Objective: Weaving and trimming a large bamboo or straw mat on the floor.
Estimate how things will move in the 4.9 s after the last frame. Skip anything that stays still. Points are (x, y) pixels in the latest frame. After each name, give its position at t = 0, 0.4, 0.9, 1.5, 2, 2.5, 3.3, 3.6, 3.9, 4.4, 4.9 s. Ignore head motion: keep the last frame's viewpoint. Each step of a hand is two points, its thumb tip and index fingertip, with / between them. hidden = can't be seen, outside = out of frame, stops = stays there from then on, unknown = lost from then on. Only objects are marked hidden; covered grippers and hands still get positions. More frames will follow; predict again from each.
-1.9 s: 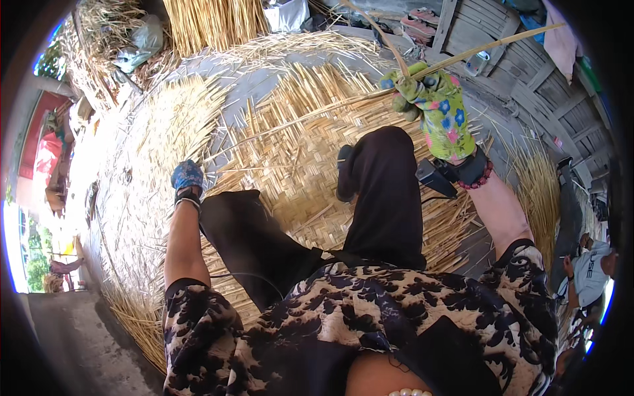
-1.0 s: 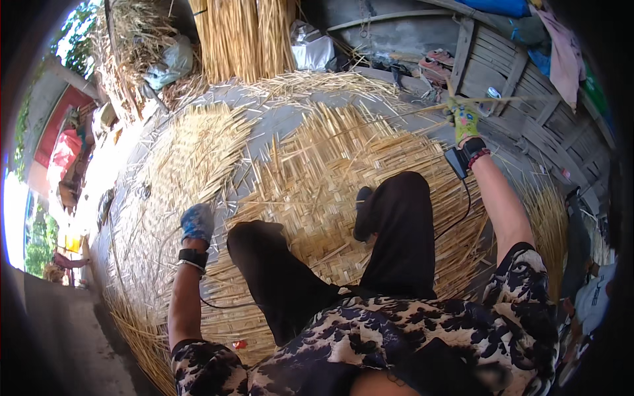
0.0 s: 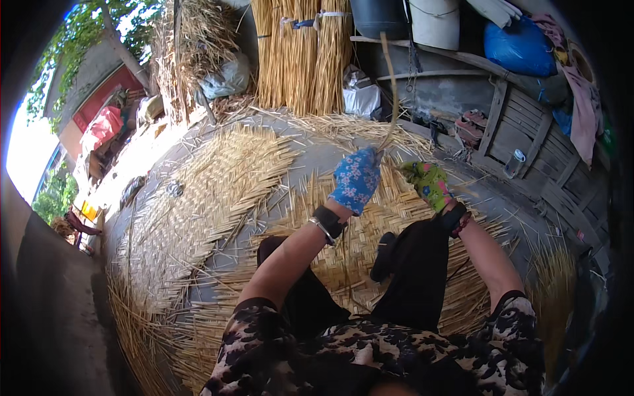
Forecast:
thin yellowish reed strip: (381, 148) (376, 125) (282, 140) (288, 232) (348, 236) stops
long flat tan reed strip: (396, 166) (416, 108) (286, 84) (317, 204) (355, 215) (369, 213) (378, 221) stops
left hand: (376, 159)/(378, 154) (377, 136)/(383, 135) (222, 112)/(233, 104) (189, 207)/(177, 213) (353, 221)/(352, 224) (348, 221)/(347, 226) (365, 218)/(367, 222) stops
right hand: (414, 172)/(405, 168) (417, 155)/(410, 134) (367, 165)/(355, 172) (364, 195)/(368, 194) (362, 210)/(361, 207) (399, 211)/(398, 203) (380, 234)/(376, 230) (384, 214)/(382, 214) stops

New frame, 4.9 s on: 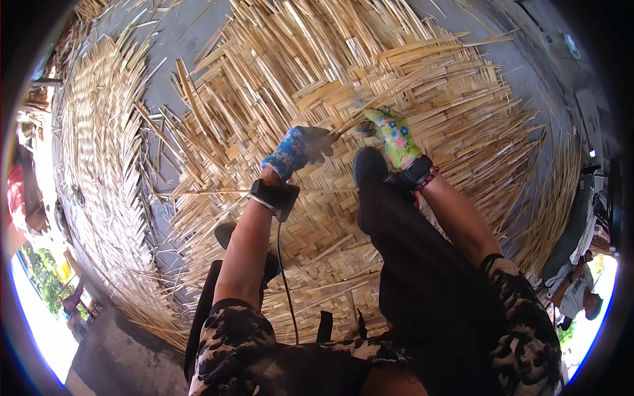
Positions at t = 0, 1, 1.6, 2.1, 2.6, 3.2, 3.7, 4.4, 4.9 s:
long flat tan reed strip: (349, 123) hidden hidden hidden hidden hidden hidden (333, 67) (356, 71)
left hand: (330, 139)/(331, 138) (288, 61)/(291, 64) (280, 56)/(288, 58) (297, 59)/(300, 60) (306, 58)/(311, 59) (319, 55)/(323, 53) (315, 70)/(312, 69) (305, 77)/(302, 79) (344, 64)/(318, 54)
right hand: (370, 116)/(363, 111) (334, 47)/(335, 40) (314, 62)/(316, 58) (305, 66)/(313, 56) (351, 42)/(354, 34) (366, 45)/(351, 46) (402, 36)/(399, 30) (369, 47)/(376, 43) (381, 55)/(391, 55)

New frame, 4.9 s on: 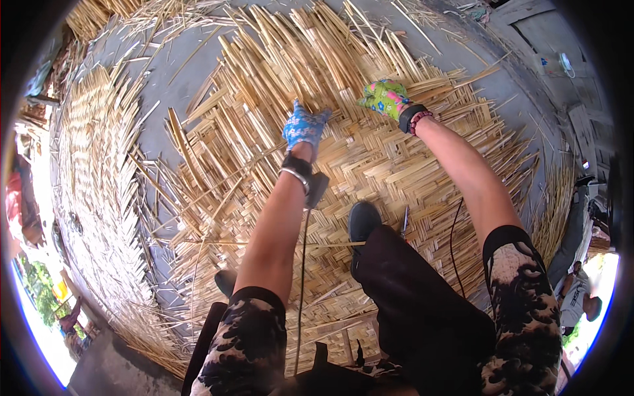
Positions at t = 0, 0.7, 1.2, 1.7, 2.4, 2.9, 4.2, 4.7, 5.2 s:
long flat tan reed strip: (337, 119) (268, 151) (240, 168) (241, 110) (225, 128) (215, 141) (190, 210) (186, 211) (220, 93)
left hand: (325, 112)/(298, 100) (297, 146)/(274, 133) (195, 186)/(199, 185) (229, 123)/(214, 119) (234, 137)/(238, 129) (233, 153)/(237, 147) (106, 241)/(111, 241) (118, 199)/(114, 188) (186, 160)/(156, 146)
right hand: (362, 101)/(372, 99) (348, 92)/(350, 82) (271, 146)/(272, 145) (280, 128)/(285, 123) (280, 121)/(273, 117) (284, 135)/(279, 135) (269, 138)/(261, 141) (245, 176)/(244, 171) (270, 131)/(262, 129)

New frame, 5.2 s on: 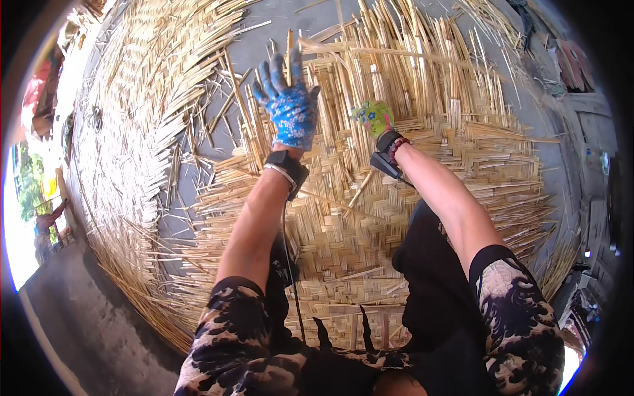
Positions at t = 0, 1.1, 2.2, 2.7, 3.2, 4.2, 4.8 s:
long flat tan reed strip: (347, 49) (292, 101) (296, 96) hidden hidden hidden hidden
left hand: (320, 84)/(304, 53) (327, 116)/(326, 107) (306, 127)/(296, 121) (309, 124)/(303, 122) (282, 128)/(282, 120) (264, 130)/(258, 125) (275, 136)/(271, 136)
right hand: (377, 105)/(369, 99) (336, 116)/(337, 120) (319, 123)/(320, 119) (321, 115)/(326, 116) (327, 114)/(321, 110) (289, 116)/(292, 115) (284, 124)/(286, 120)

